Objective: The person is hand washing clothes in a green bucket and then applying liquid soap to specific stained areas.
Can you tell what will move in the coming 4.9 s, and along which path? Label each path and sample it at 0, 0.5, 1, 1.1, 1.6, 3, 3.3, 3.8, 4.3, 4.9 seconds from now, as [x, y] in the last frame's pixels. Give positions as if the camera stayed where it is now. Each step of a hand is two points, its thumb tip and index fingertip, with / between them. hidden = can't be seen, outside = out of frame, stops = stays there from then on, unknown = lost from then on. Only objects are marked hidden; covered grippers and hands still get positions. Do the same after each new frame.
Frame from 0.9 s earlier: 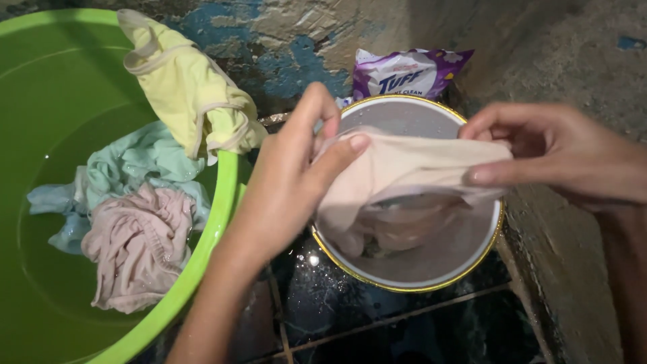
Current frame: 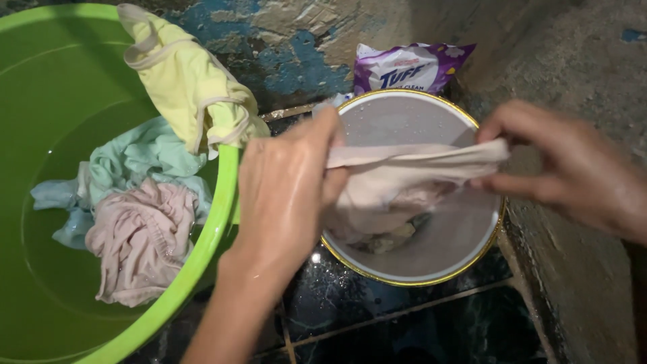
pale peach underwear: [399, 180] [383, 170] [426, 125] [431, 128] [462, 140] [394, 159] [402, 163] [418, 153] [445, 203] [436, 222]
left hand: [348, 180]/[336, 145] [346, 123]/[335, 128] [351, 176]/[326, 183] [360, 187]/[327, 192] [402, 206]/[374, 188] [366, 126]/[391, 130] [361, 111]/[392, 116] [368, 130]/[366, 141] [390, 170]/[381, 163] [445, 236]/[454, 216]
right hand: [479, 188]/[485, 160] [419, 270]/[412, 240] [525, 129]/[531, 145] [519, 125]/[517, 136] [506, 115]/[475, 87] [410, 130]/[395, 139] [436, 127]/[413, 116] [492, 111]/[498, 108] [496, 161]/[528, 106] [500, 156]/[500, 142]

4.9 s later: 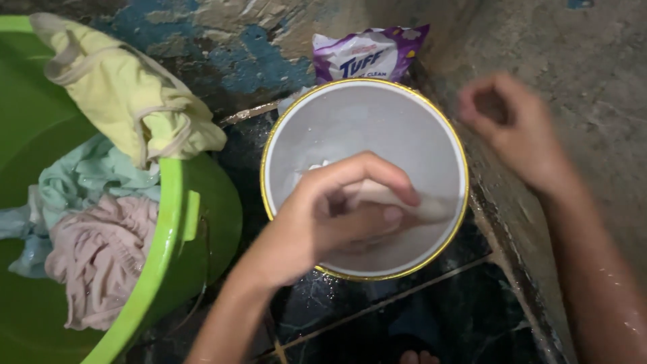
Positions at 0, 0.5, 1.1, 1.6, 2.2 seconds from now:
pale peach underwear: [389, 207] [366, 185] [338, 185] [338, 187] [333, 189]
white liquid soap bottle: hidden [488, 148] [448, 119] [436, 72] [435, 66]
left hand: [399, 220]/[406, 198] [383, 199]/[360, 140] [341, 172]/[310, 135] [352, 200]/[337, 145] [349, 200]/[317, 119]
right hand: [463, 126]/[462, 112] [465, 164]/[469, 149] [433, 154]/[432, 81] [428, 115]/[381, 89] [408, 129]/[366, 104]

